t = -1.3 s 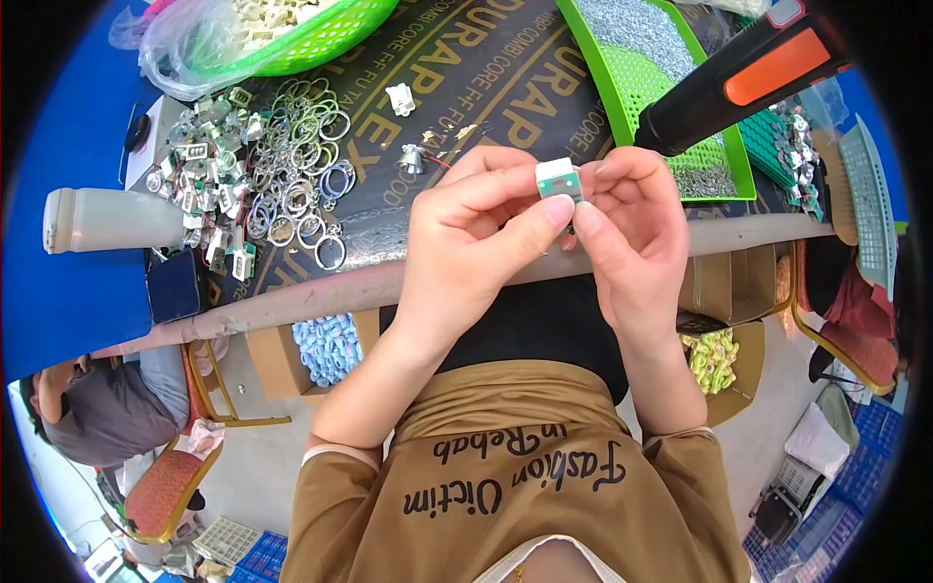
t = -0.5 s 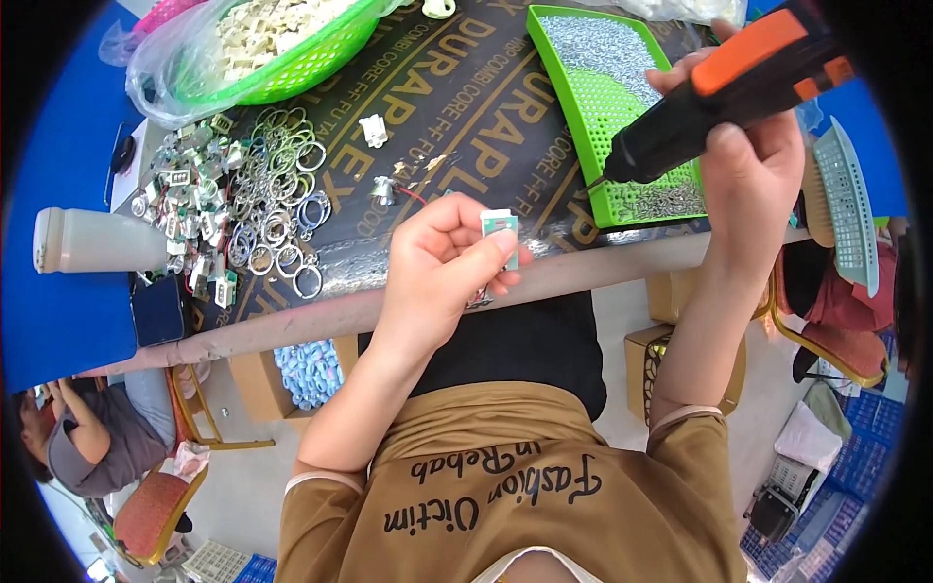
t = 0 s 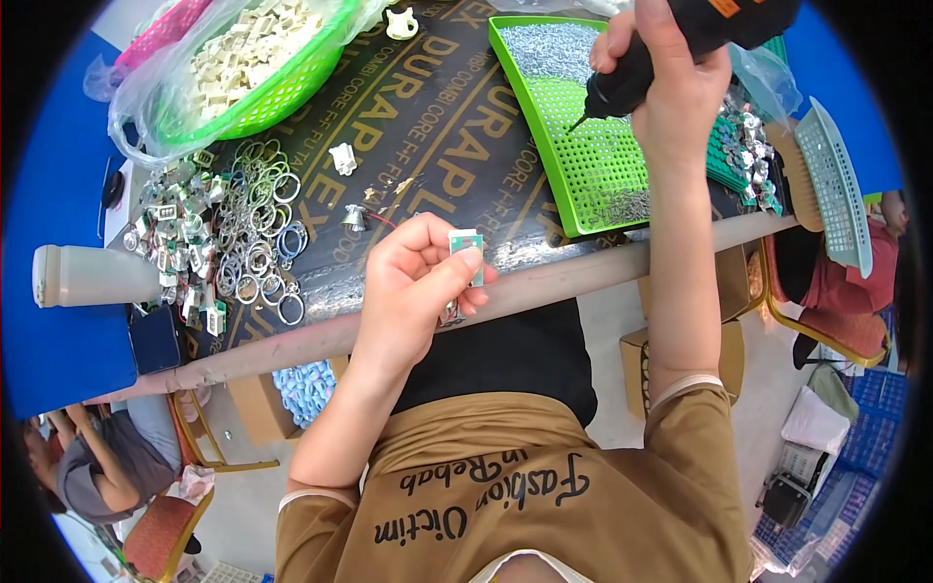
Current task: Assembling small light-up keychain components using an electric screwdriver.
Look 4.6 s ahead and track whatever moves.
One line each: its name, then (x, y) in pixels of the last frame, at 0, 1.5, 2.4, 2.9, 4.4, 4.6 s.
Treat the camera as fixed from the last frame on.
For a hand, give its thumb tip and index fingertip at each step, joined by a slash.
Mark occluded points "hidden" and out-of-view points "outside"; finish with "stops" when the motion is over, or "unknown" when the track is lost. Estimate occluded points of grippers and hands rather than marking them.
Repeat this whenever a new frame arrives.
black and orange electric screwdriver: (685, 32) (735, 235) (670, 324) (662, 323) (684, 28) (650, 25)
green circuit board with white housing and LED: (466, 252) (486, 246) (491, 248) (490, 248) (492, 225) (481, 230)
left hand: (474, 252)/(467, 252) (496, 255)/(488, 254) (505, 264)/(487, 267) (505, 261)/(485, 267) (498, 240)/(496, 213) (484, 233)/(477, 212)

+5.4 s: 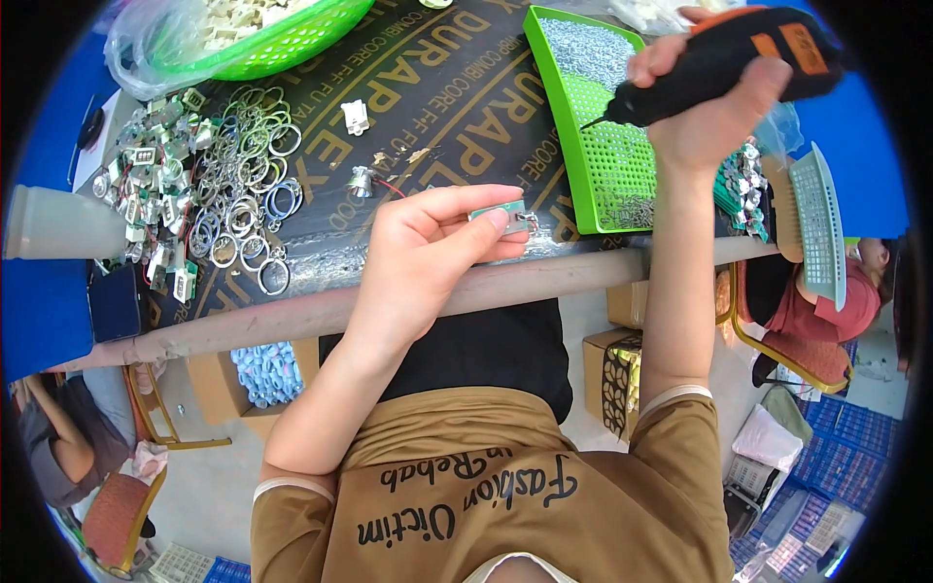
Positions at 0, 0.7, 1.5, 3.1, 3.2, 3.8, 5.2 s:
black and orange electric screwdriver: (722, 66) (713, 322) (683, 308) (720, 83) stops
green circuit board with white housing and LED: (500, 219) (513, 223) (509, 227) (492, 227) (484, 228) (461, 271) (428, 265)
left hand: (501, 215)/(518, 192) (511, 224)/(525, 198) (515, 228)/(529, 202) (494, 232)/(509, 197) (488, 235)/(502, 192) (483, 295)/(483, 240) (438, 262)/(443, 234)
right hand: (796, 78)/(699, 25) (753, 559)/(832, 341) (718, 550)/(797, 315) (749, 119)/(735, 83) (749, 144)/(762, 117) (505, 285)/(514, 254) (506, 262)/(517, 213)

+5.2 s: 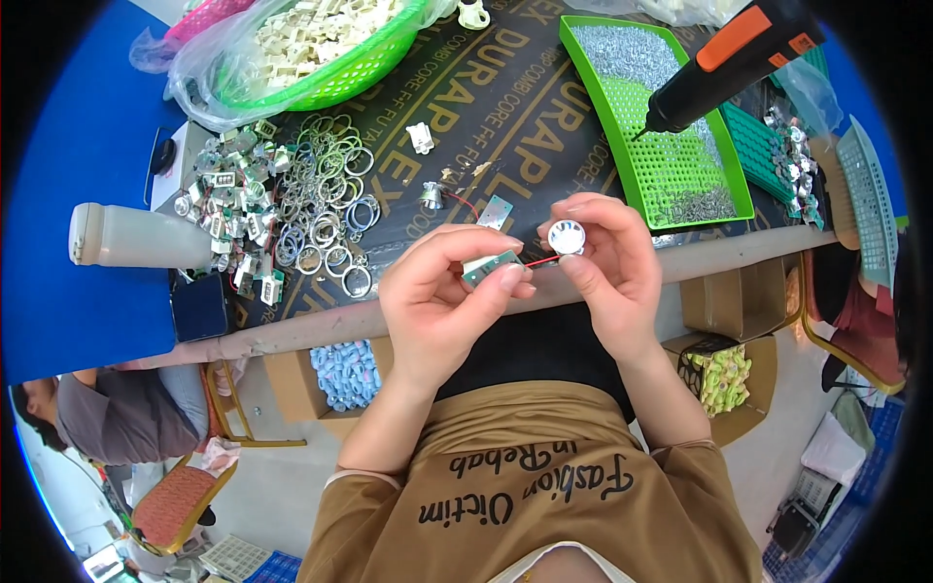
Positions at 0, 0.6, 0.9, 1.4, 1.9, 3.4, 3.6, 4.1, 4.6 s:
green circuit board with white housing and LED: (491, 268) (494, 267) (490, 263) (313, 215) (223, 146) hidden hidden hidden hidden
small white plastic housing: (420, 138) (420, 138) (420, 138) (420, 138) (420, 138) (452, 254) (478, 259) (501, 256) (498, 253)
green circuit board with wired LED reflector: (494, 213) (494, 213) (494, 213) (494, 213) (494, 213) (529, 221) (529, 238) (525, 282) (499, 259)
left hand: (500, 265)/(502, 240) (512, 271)/(509, 243) (500, 262)/(502, 238) (326, 203)/(317, 178) (221, 160)/(216, 139) (394, 268)/(427, 213) (431, 270)/(448, 221) (488, 279)/(492, 228) (491, 278)/(487, 216)
right hand: (562, 263)/(566, 218) (564, 260)/(579, 212) (559, 267)/(580, 208) (562, 265)/(565, 202) (532, 256)/(517, 228) (555, 219)/(533, 208) (573, 251)/(536, 236) (550, 280)/(547, 236) (528, 278)/(521, 250)

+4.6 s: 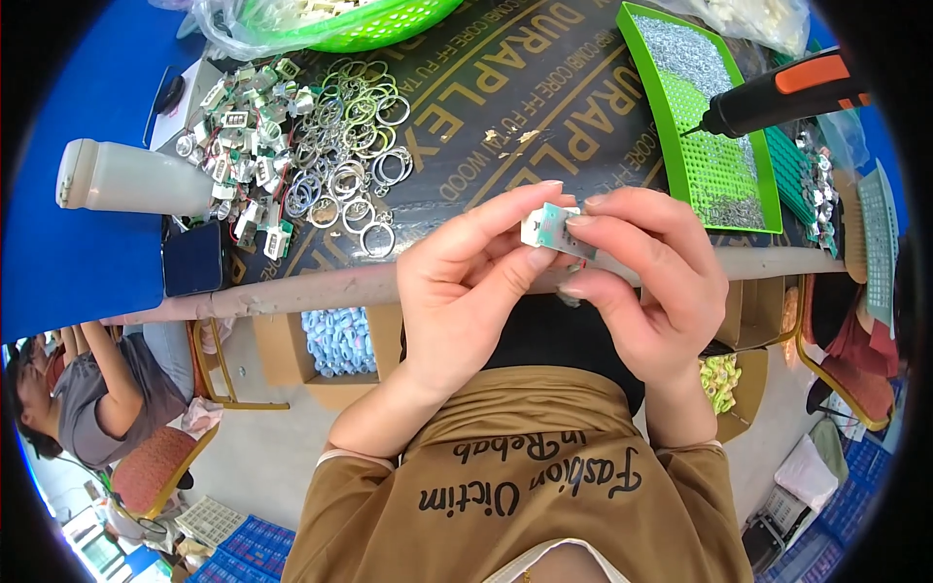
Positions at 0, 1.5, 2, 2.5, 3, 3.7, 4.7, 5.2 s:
small white plastic housing: (539, 226) (529, 246) (536, 257) (530, 231) (539, 230) (525, 239) (529, 233) (544, 232)
green circuit board with wired LED reflector: (561, 232) (553, 248) (560, 259) (537, 247) (556, 244) (561, 250) (554, 248) (563, 246)
left hand: (542, 251)/(548, 183) (528, 263)/(503, 150) (527, 270)/(513, 176) (550, 275)/(489, 149) (550, 254)/(547, 195) (544, 252)/(541, 207) (550, 250)/(546, 205) (568, 256)/(524, 140)
right hand: (583, 257)/(587, 225) (577, 268)/(568, 224) (574, 277)/(574, 236) (571, 259)/(564, 228) (563, 264)/(563, 193) (568, 256)/(559, 202) (564, 257)/(560, 201) (585, 253)/(573, 218)

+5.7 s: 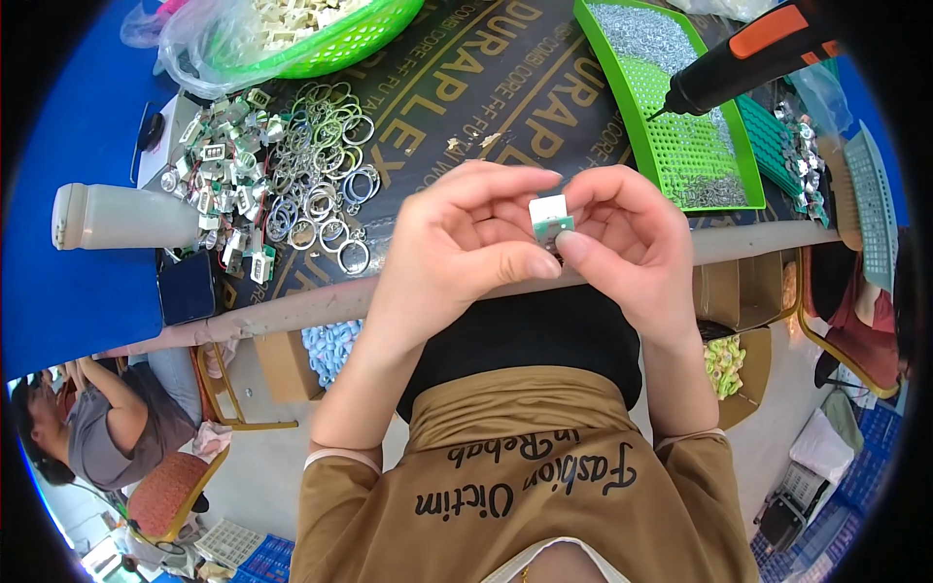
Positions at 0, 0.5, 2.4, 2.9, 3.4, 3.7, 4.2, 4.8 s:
black and orange electric screwdriver: (751, 60) (751, 60) (724, 38) (820, 213) (785, 308) (780, 302) (765, 294) (753, 290)
small white plastic housing: (548, 210) (562, 202) (551, 195) (569, 203) (577, 214) (579, 215) (575, 215) (570, 214)
green circuit board with wired LED reflector: (554, 230) (566, 225) (553, 213) (580, 209) (591, 215) (593, 215) (589, 214) (583, 210)
left hand: (557, 256)/(556, 176) (574, 226)/(579, 207) (562, 209)/(567, 201) (587, 221)/(589, 206) (590, 234)/(591, 226) (590, 235)/(591, 229) (594, 228)/(583, 238) (585, 228)/(582, 225)
right hand: (561, 245)/(566, 204) (770, 137)/(785, 110) (735, 6)/(697, 6) unknown

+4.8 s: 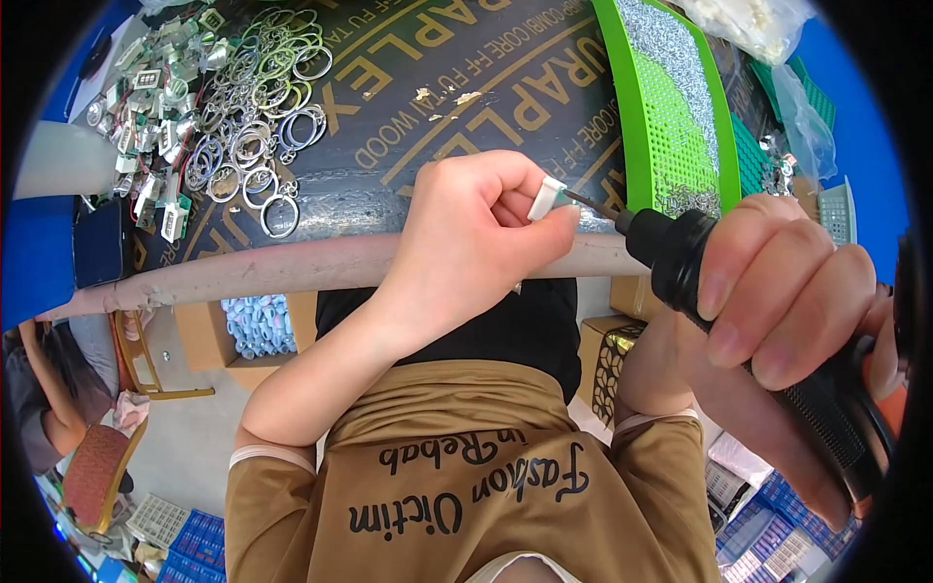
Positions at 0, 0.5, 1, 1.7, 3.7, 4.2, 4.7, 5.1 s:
black and orange electric screwdriver: (765, 332) (847, 222) (799, 81) (806, 95) (756, 348) (745, 343) (826, 267) (798, 110)
small white plastic housing: (544, 198) (561, 177) (538, 167) (529, 169) (525, 180) (521, 178) (521, 169) (499, 142)
green circuit board with wired LED reflector: (560, 197) (571, 189) (547, 183) (554, 177) (553, 189) (549, 188) (548, 178) (525, 164)
left hand: (559, 218)/(556, 213) (571, 209)/(560, 192) (552, 192)/(548, 162) (555, 186)/(562, 151) (561, 199)/(564, 167) (556, 193)/(561, 169) (552, 187)/(558, 160) (520, 164)/(525, 109)

